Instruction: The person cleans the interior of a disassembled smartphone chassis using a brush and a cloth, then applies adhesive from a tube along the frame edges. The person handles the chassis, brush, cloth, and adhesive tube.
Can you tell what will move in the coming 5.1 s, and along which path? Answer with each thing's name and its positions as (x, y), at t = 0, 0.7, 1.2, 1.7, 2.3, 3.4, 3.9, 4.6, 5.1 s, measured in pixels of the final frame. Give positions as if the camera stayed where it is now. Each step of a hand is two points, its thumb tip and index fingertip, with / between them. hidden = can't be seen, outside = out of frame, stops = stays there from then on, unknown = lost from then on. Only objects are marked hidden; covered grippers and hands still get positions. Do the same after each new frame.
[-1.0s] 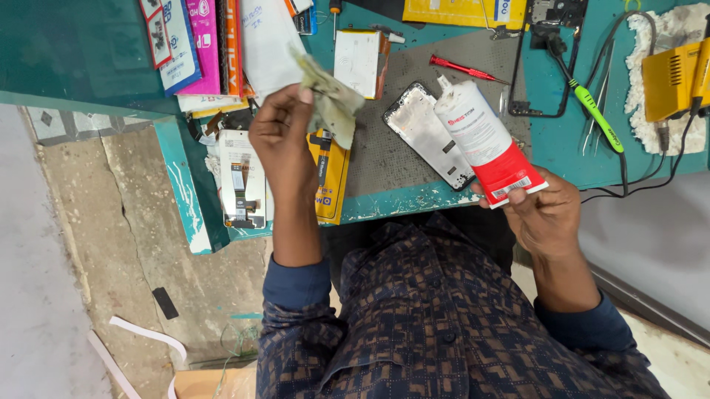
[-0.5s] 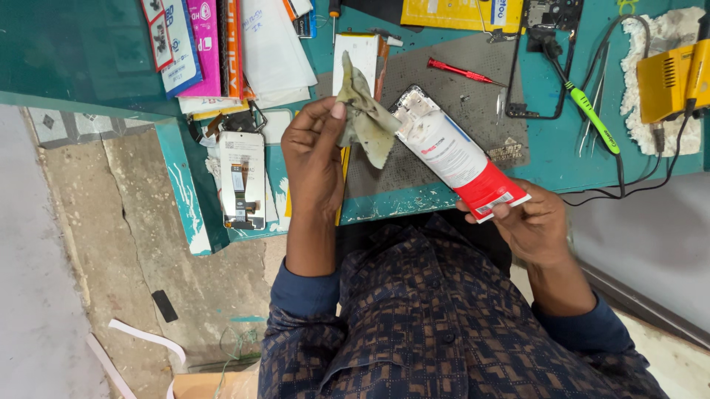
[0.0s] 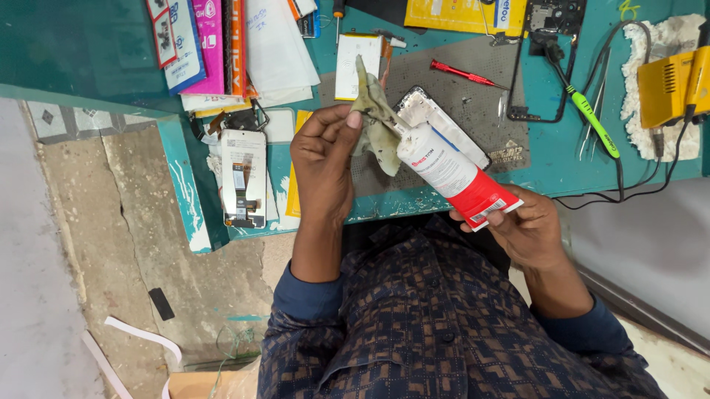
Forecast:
red and white adhesive tube: (455, 175) (454, 176) (454, 176) (453, 171) (379, 174) (384, 201) (390, 204) stops
greenish cleaning cloth: (376, 117) (373, 118) (375, 117) (380, 113) (398, 150) (413, 196) (420, 195) stops
small white tube cap: hidden hidden hidden hidden hidden (427, 155) (418, 141) stops
left hand: (355, 119)/(354, 108) (349, 117)/(350, 109) (352, 118)/(353, 110) (362, 123)/(363, 116) (377, 161)/(374, 144) (416, 210)/(391, 187) (423, 215)/(397, 191) (425, 211)/(400, 182) (425, 214)/(399, 184)
right hand: (493, 214)/(476, 192) (492, 214)/(477, 193) (493, 214)/(477, 193) (491, 209)/(473, 185) (429, 195)/(426, 175) (415, 162)/(419, 145) (423, 146)/(429, 122) (426, 140)/(429, 123) (424, 144)/(427, 130)

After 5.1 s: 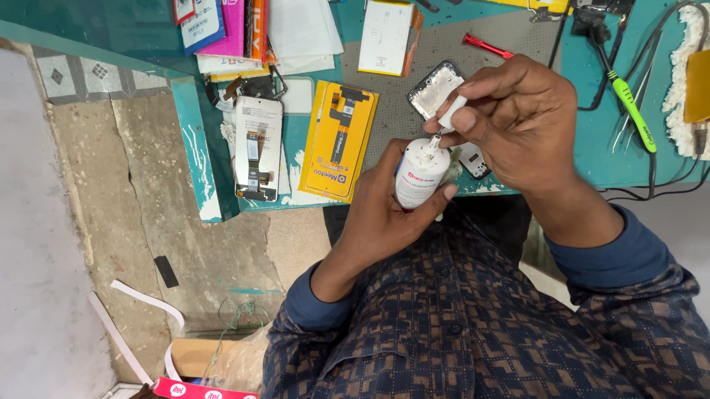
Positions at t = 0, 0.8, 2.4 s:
red and white adhesive tube: (420, 175) (417, 173) outside
left hand: (454, 191)/(429, 158) (449, 185)/(424, 159) (311, 21)/outside
right hand: (462, 114)/(467, 98) (453, 116)/(456, 100) (608, 17)/(621, 10)

